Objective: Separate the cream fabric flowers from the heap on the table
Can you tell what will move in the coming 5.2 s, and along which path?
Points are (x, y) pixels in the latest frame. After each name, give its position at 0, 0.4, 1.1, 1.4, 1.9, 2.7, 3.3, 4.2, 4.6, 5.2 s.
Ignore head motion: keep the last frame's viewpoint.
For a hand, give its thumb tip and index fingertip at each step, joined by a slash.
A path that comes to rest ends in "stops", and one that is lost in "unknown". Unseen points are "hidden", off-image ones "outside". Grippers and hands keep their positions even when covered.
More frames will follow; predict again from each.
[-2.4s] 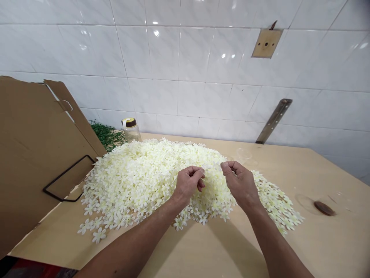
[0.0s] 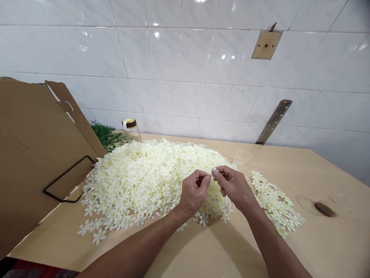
small cream fabric flower: (214, 173) (222, 166) (224, 170) (225, 170) (231, 170) (230, 170) (228, 173) (218, 166) (223, 171) (219, 176)
left hand: (211, 177)/(210, 181) (220, 194)/(222, 195) (243, 235)/(242, 234) (244, 234)/(243, 233) (242, 229)/(244, 230) (242, 227)/(244, 229) (242, 230)/(244, 232) (237, 223)/(240, 227) (223, 176)/(220, 183) (221, 175)/(218, 179)
right hand: (214, 171)/(214, 175) (223, 166)/(221, 168) (225, 169)/(223, 171) (228, 168)/(223, 171) (231, 169)/(228, 172) (233, 169)/(230, 173) (231, 169)/(229, 174) (221, 167)/(217, 169) (222, 174)/(221, 172) (222, 178)/(216, 173)

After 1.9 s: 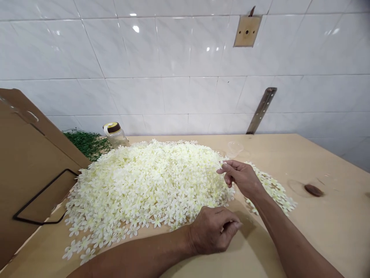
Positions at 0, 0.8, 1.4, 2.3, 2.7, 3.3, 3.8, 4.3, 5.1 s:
small cream fabric flower: (223, 164) (222, 165) (220, 168) (209, 162) (215, 167) (211, 172) (207, 167) (195, 160) (204, 143)
left hand: (238, 225)/(240, 225) (237, 223)/(240, 224) (238, 226)/(240, 227) (233, 219)/(236, 222) (214, 172)/(213, 180) (212, 171)/(210, 176) (207, 166)/(208, 174) (193, 153)/(194, 163) (199, 136)/(201, 147)
right hand: (223, 164)/(221, 166) (225, 163)/(222, 167) (223, 164)/(221, 169) (212, 163)/(209, 165) (213, 170)/(213, 168) (214, 174)/(207, 170) (209, 169)/(206, 168) (198, 157)/(199, 166) (204, 147)/(205, 146)

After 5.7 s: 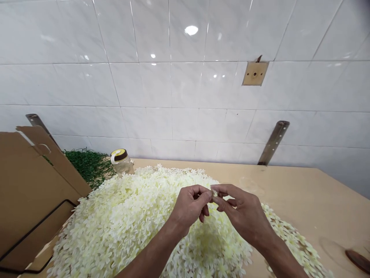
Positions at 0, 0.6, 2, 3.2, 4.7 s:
right hand: (216, 196)/(212, 190) (215, 198)/(217, 198) (217, 198)/(220, 201) (217, 195)/(216, 198) (217, 195)/(224, 201)

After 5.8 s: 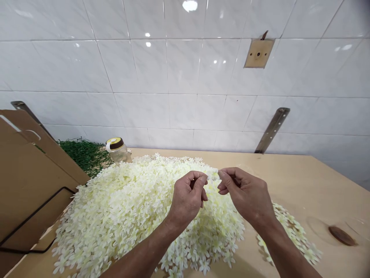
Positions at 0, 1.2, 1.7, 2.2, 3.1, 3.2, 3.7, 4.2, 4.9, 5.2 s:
small cream fabric flower: (216, 176) (217, 176) (212, 177) (213, 181) (213, 182) (213, 183) (216, 181) (219, 180) (214, 187) (218, 186)
left hand: (206, 176)/(207, 184) (205, 179)/(206, 181) (211, 181)/(210, 180) (212, 181)/(213, 182) (212, 180)/(212, 187) (210, 180)/(210, 187) (203, 175)/(203, 181) (196, 168)/(195, 174) (200, 171)/(198, 179) (203, 173)/(201, 181)
right hand: (221, 174)/(220, 177) (219, 173)/(218, 177) (214, 177)/(212, 179) (215, 179)/(214, 181) (216, 182)/(214, 186) (215, 183)/(215, 189) (216, 181)/(219, 187) (217, 176)/(221, 188) (212, 182)/(216, 193) (216, 178)/(222, 193)

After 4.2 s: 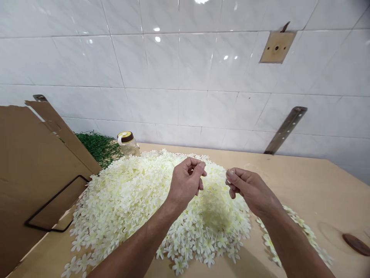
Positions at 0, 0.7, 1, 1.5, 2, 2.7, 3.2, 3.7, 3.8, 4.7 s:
small cream fabric flower: (228, 178) (222, 183) (227, 182) (225, 185) (224, 183) (225, 181) (225, 182) (218, 178) stops
left hand: (206, 164)/(204, 170) (210, 167)/(207, 174) (213, 169)/(210, 177) (214, 170)/(210, 179) (222, 175)/(219, 185) (202, 169)/(201, 176) (215, 176)/(215, 186) (216, 179)/(216, 184) (216, 180)/(216, 185) (210, 173)/(209, 179)
right hand: (227, 173)/(230, 186) (221, 179)/(224, 190) (226, 174)/(231, 190) (223, 176)/(228, 190) (224, 176)/(230, 193) (224, 180)/(226, 189) (226, 176)/(230, 192) (220, 180)/(219, 184) (219, 181)/(217, 182) (223, 177)/(226, 190)

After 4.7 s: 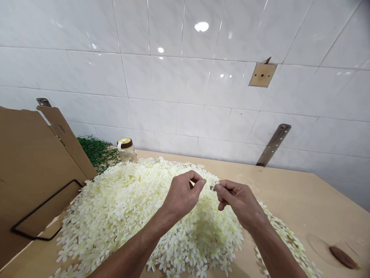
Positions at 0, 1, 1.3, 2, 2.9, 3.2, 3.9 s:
small cream fabric flower: (214, 186) (212, 188) (213, 188) (218, 189) (220, 188) (219, 191) (212, 196)
left hand: (205, 180)/(203, 187) (211, 183)/(209, 191) (210, 185)/(208, 190) (205, 178)/(202, 187) (205, 176)/(201, 185) (207, 177)/(206, 189) (199, 171)/(195, 183)
right hand: (216, 185)/(219, 198) (215, 186)/(216, 206) (212, 189)/(209, 195) (218, 183)/(220, 197) (221, 182)/(222, 199) (220, 183)/(221, 201) (213, 194)/(215, 201)

